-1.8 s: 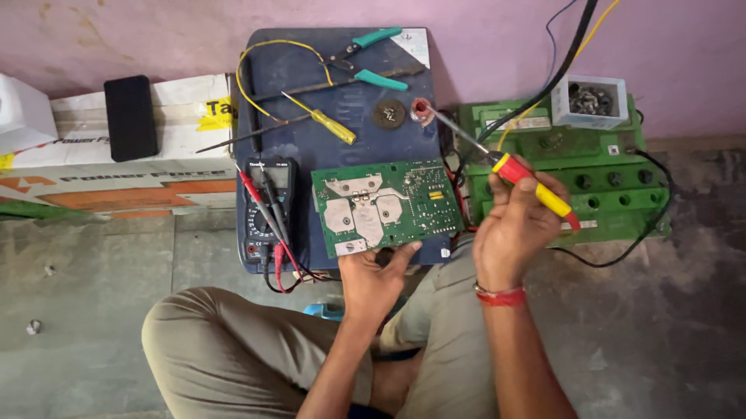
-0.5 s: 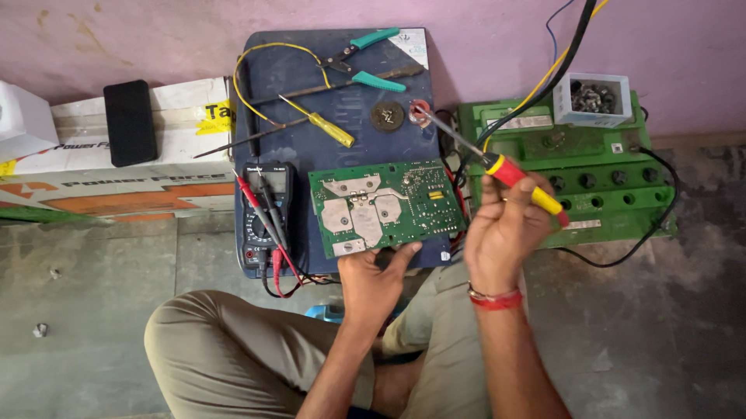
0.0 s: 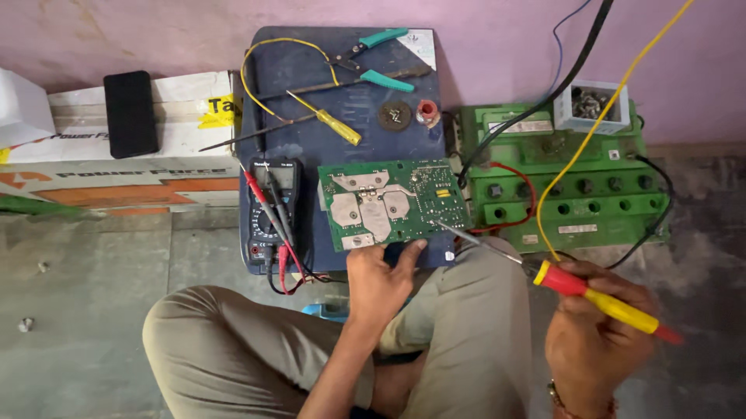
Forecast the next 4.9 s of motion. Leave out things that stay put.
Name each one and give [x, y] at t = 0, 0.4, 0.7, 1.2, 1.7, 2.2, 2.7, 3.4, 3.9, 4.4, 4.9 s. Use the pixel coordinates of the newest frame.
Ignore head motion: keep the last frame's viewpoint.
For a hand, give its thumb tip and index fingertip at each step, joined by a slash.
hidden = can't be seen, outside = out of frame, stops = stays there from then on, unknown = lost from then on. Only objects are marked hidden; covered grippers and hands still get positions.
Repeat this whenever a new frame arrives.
red and yellow soldering iron: [562, 280] [554, 278] [547, 276] [543, 272] [541, 270] [540, 271] [539, 270] [537, 271] [605, 249] [551, 180] [523, 172]
left hand: [420, 242]/[412, 232] [419, 243]/[408, 228] [418, 243]/[407, 230] [416, 244]/[407, 229] [417, 245]/[408, 233] [416, 245]/[408, 231] [416, 246]/[407, 233] [413, 248]/[410, 233] [415, 245]/[406, 226] [420, 253]/[398, 226] [422, 246]/[401, 234]
right hand: [567, 290]/[591, 291] [559, 291]/[586, 284] [553, 289]/[577, 277] [548, 285]/[574, 270] [547, 284]/[572, 268] [546, 284]/[570, 268] [546, 283]/[571, 267] [541, 284]/[568, 266] [621, 268]/[632, 254] [575, 195]/[570, 185] [550, 189]/[530, 171]

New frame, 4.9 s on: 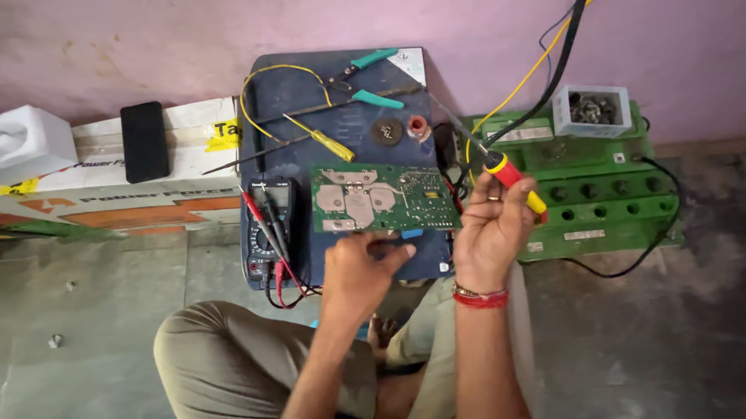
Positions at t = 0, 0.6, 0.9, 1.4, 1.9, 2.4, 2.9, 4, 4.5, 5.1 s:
red and yellow soldering iron: [505, 172] [500, 167] [498, 166] [514, 167] [579, 190] [525, 163] [500, 155] [513, 249] [512, 272] [540, 282]
green circuit board: [385, 200] [376, 199] [381, 179] [419, 126] [419, 136] [404, 160] [406, 164] [382, 201] [376, 200] [420, 209]
small blue electronic component: [411, 234] [401, 233] [401, 206] [448, 105] [450, 112] [422, 154] [422, 158] [382, 234] [383, 229] [405, 228]
left hand: [409, 249]/[390, 237] [404, 248]/[386, 236] [409, 226]/[389, 210] [419, 196]/[404, 188] [406, 179]/[413, 154] [400, 206]/[400, 180] [420, 162]/[420, 173] [381, 239]/[389, 235] [381, 233]/[390, 229] [396, 225]/[400, 234]
right hand: [531, 188]/[512, 171] [528, 183]/[506, 166] [523, 183]/[506, 167] [542, 184]/[522, 166] [607, 211]/[591, 187] [553, 180]/[533, 163] [529, 166]/[511, 155] [540, 262]/[528, 244] [533, 287]/[536, 270] [563, 298]/[557, 284]

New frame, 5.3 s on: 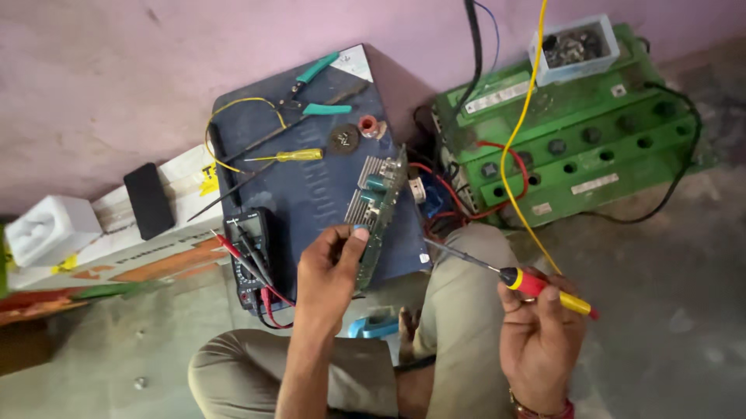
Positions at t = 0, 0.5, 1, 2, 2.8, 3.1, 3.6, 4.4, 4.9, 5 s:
red and yellow soldering iron: [528, 283] [499, 279] [482, 255] [478, 261] stops
right hand: [552, 293]/[549, 277] [519, 285]/[515, 269] [506, 255]/[504, 247] [500, 259]/[493, 253] [499, 260]/[494, 254] [499, 260]/[494, 255] [501, 260]/[495, 255] stops

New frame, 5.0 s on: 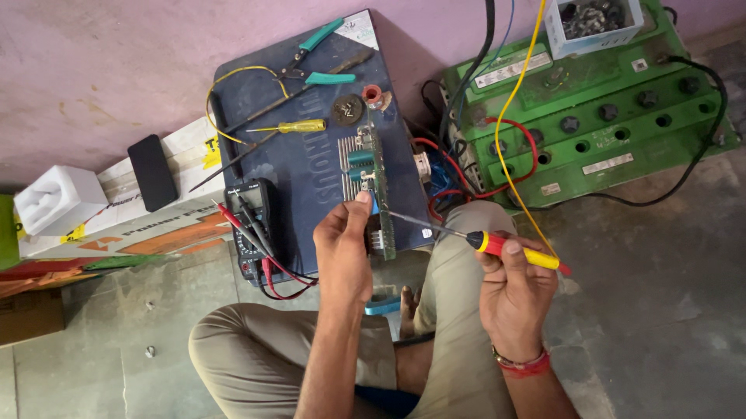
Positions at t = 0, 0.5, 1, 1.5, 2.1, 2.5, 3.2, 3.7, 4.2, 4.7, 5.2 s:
red and yellow soldering iron: [493, 243] [492, 247] [496, 251] [498, 261] [491, 278] [481, 290] [478, 295] [481, 291] [490, 278] [494, 269] [480, 283]
right hand: [514, 245]/[510, 238] [514, 251]/[514, 242] [517, 256]/[518, 248] [514, 270]/[529, 261] [495, 291]/[524, 286] [481, 305]/[513, 299] [474, 308]/[508, 304] [482, 303]/[512, 298] [492, 288]/[522, 284] [502, 275]/[526, 274] [483, 294]/[511, 291]

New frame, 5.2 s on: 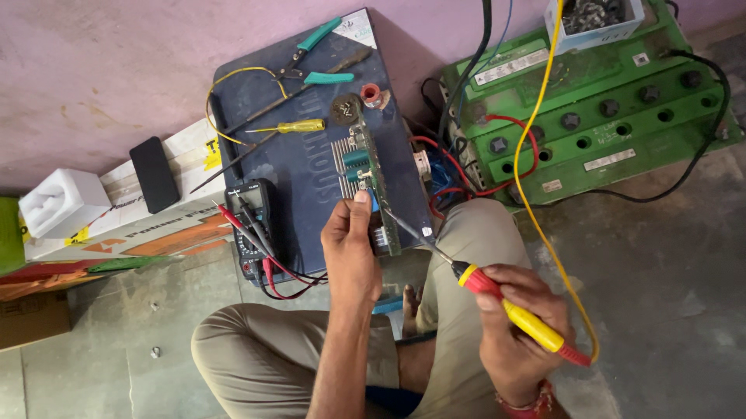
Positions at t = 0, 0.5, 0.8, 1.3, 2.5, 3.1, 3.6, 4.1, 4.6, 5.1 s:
red and yellow soldering iron: [479, 283] [475, 288] [478, 290] [486, 285] [487, 286] [484, 282] [480, 283] [480, 283] [483, 280] [491, 272]
right hand: [482, 294]/[510, 290] [475, 300]/[507, 297] [481, 302]/[512, 300] [489, 297]/[519, 293] [488, 297]/[520, 291] [486, 292]/[514, 291] [477, 295]/[507, 293] [478, 293]/[508, 292] [485, 290]/[512, 286] [499, 279]/[525, 276]

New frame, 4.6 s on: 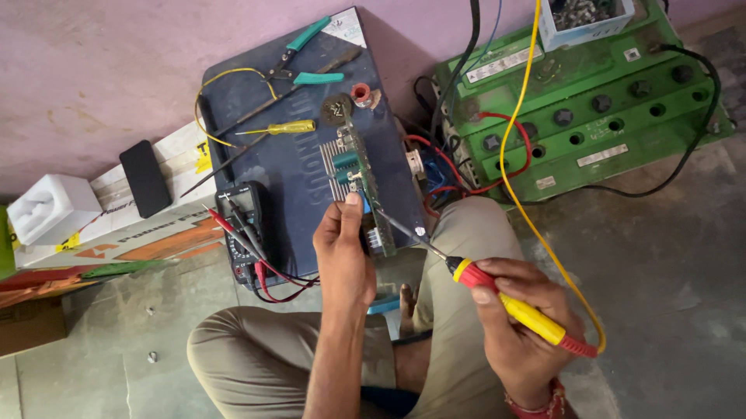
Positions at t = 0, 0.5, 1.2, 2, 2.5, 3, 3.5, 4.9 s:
red and yellow soldering iron: [476, 277] [484, 269] [514, 239] [530, 229] [523, 226] [529, 226] [539, 222] outside
small blue electronic component: [365, 204] [366, 203] [355, 207] [321, 277] [307, 318] [283, 318] [296, 302] hidden
left hand: [351, 196]/[361, 215] [350, 198]/[364, 209] [341, 205]/[356, 210] [318, 284]/[322, 266] [300, 328]/[303, 309] [295, 325]/[267, 318] [306, 311]/[279, 308] [415, 251]/[405, 248]
right hand: [478, 287]/[504, 283] [491, 276]/[517, 273] [542, 244]/[532, 239] [562, 237]/[539, 227] [552, 234]/[534, 221] [556, 234]/[542, 220] [564, 228]/[550, 215] unknown

